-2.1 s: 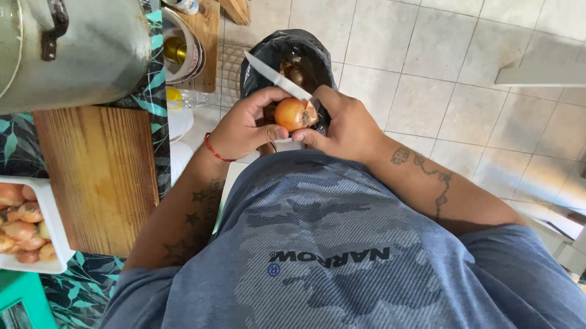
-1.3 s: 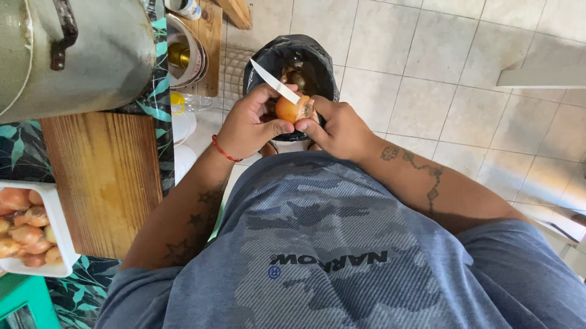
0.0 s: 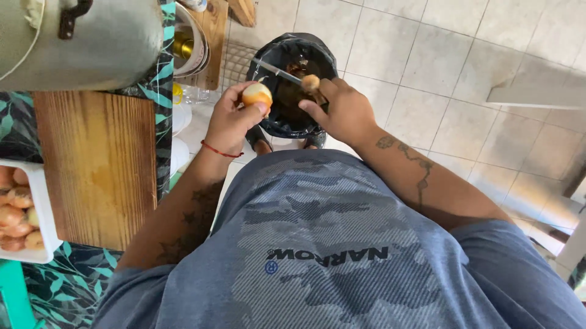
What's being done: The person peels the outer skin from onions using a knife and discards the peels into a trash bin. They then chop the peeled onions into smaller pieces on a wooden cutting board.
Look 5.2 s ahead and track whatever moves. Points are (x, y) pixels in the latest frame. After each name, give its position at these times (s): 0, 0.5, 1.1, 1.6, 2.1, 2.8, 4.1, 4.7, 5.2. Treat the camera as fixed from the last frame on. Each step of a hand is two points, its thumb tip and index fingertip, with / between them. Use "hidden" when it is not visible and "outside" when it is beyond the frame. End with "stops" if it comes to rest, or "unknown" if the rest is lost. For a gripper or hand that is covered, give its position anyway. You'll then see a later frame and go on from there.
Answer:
black-handled kitchen knife: (295, 80) (297, 90) (301, 88) (302, 89) (300, 86) (297, 95) (300, 82) (309, 87) (293, 89)
onion: (257, 97) (266, 111) (274, 113) (275, 113) (283, 108) (296, 110) (278, 107) (278, 103) (277, 100)
left hand: (264, 104)/(254, 84) (276, 125)/(256, 98) (282, 128)/(270, 98) (284, 127)/(271, 98) (287, 125)/(277, 91) (294, 134)/(293, 99) (288, 123)/(278, 89) (287, 121)/(275, 84) (287, 114)/(272, 80)
right hand: (303, 103)/(322, 99) (311, 98)/(323, 97) (314, 97)/(322, 90) (321, 107)/(318, 87) (300, 114)/(305, 102) (299, 125)/(312, 108) (317, 91)/(320, 99) (307, 105)/(332, 104) (307, 111)/(308, 105)

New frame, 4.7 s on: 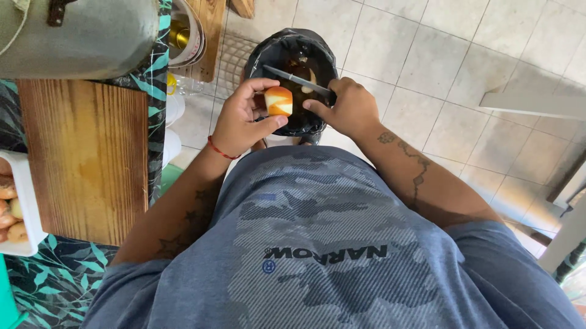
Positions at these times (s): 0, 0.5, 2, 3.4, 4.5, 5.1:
black-handled kitchen knife: (309, 85) (294, 88) (301, 100) (299, 107) (301, 107) (303, 97)
onion: (278, 101) (277, 98) (283, 100) (287, 112) (287, 109) (292, 109)
left hand: (287, 120)/(276, 82) (287, 113)/(273, 78) (294, 114)/(282, 81) (291, 125)/(287, 97) (293, 122)/(283, 95) (294, 118)/(288, 97)
right hand: (307, 104)/(332, 104) (307, 111)/(308, 104) (318, 121)/(320, 113) (316, 122)/(315, 118) (317, 124)/(321, 122) (315, 116)/(315, 111)

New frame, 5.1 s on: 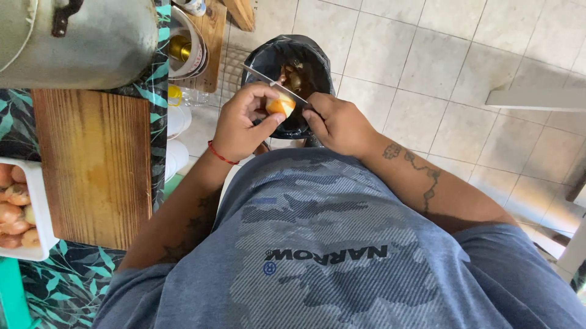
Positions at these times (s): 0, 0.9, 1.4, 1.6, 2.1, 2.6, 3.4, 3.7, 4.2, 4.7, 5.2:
black-handled kitchen knife: (292, 95) (289, 99) (289, 105) (291, 107) (280, 106) (287, 98) (286, 106) (301, 98) (308, 65) (318, 86) (310, 89)
left hand: (283, 114)/(276, 95) (279, 114)/(266, 94) (285, 117)/(281, 100) (290, 125)/(281, 103) (283, 119)/(272, 99) (294, 119)/(277, 94) (295, 121)/(286, 104) (284, 114)/(275, 105) (278, 110)/(274, 101) (281, 110)/(274, 101) (267, 109)/(262, 103)
right hand: (303, 113)/(304, 108) (302, 119)/(307, 117) (301, 117)/(305, 116) (302, 117)/(304, 116) (305, 120)/(302, 110) (308, 119)/(309, 115) (305, 120)/(305, 112) (306, 119)/(305, 106) (287, 102)/(294, 94) (287, 96)/(299, 97) (277, 97)/(290, 104)

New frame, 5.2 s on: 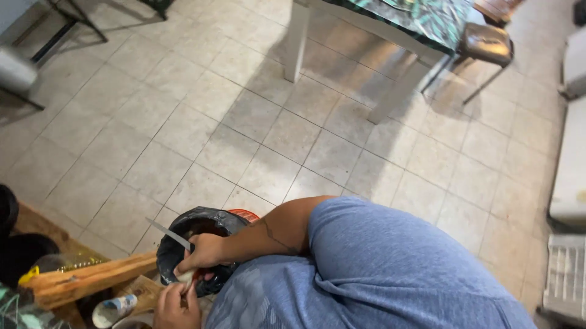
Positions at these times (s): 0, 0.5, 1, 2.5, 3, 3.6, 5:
black-handled kitchen knife: (181, 241) (185, 227) (165, 250) (177, 229) (185, 215) (182, 232) (179, 225)
onion: (185, 274) (181, 260) (178, 274) (188, 248) (196, 236) (202, 251) (197, 245)
onion peel layer: hidden (190, 272) (188, 296) (189, 286) (199, 267) hidden hidden
left hand: (192, 282)/(185, 285) (191, 279)/(185, 279) (175, 283)/(181, 283) (183, 283)/(181, 291) (205, 264)/(200, 263) (214, 261)/(192, 258) (210, 251)/(181, 238)
right hand: (174, 273)/(189, 261) (169, 255)/(187, 246) (175, 288)/(176, 261) (184, 244)/(193, 248) (195, 239)/(200, 235) (203, 254)/(202, 248) (195, 248)/(202, 239)

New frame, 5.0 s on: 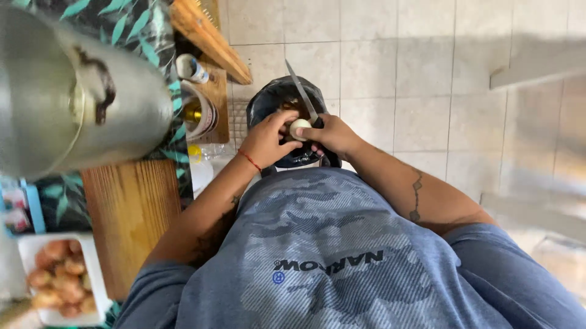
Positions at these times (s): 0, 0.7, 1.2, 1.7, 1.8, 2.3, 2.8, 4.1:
black-handled kitchen knife: (308, 102) (224, 165) (159, 223) (153, 228) (159, 223) (166, 223) (193, 238) (177, 233)
onion: (299, 130) (173, 216) (143, 226) (143, 226) (138, 229) (124, 239) (156, 249) (163, 241)
left hand: (300, 145)/(297, 112) (179, 212)/(161, 213) (157, 228)/(130, 228) (154, 228)/(138, 227) (149, 232)/(133, 231) (134, 237)/(119, 240) (163, 258)/(149, 245) (166, 249)/(164, 243)
right hand: (297, 132)/(305, 129) (254, 195)/(251, 181) (174, 235)/(181, 221) (170, 240)/(170, 223) (175, 235)/(176, 213) (181, 234)/(189, 223) (212, 242)/(214, 228) (186, 242)/(189, 225)

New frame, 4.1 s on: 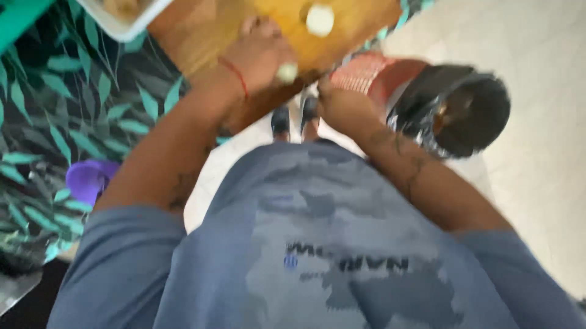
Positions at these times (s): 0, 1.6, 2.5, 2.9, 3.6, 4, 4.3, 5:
black-handled kitchen knife: (309, 84) (324, 67) (299, 75) (298, 83) (339, 65) (379, 69) (406, 58) (329, 82)
onion: (287, 71) hidden (282, 65) (281, 60) (288, 60) hidden hidden hidden
peeled onion half: (320, 20) (320, 20) (320, 20) (320, 20) (320, 20) (320, 20) (323, 9) (289, 51)
right hand: (313, 104)/(324, 92) (332, 94)/(338, 84) (311, 105)/(320, 99) (310, 109)/(320, 102) (347, 102)/(357, 98) (380, 107)/(387, 96) (403, 100)/(407, 80) (349, 116)/(361, 112)

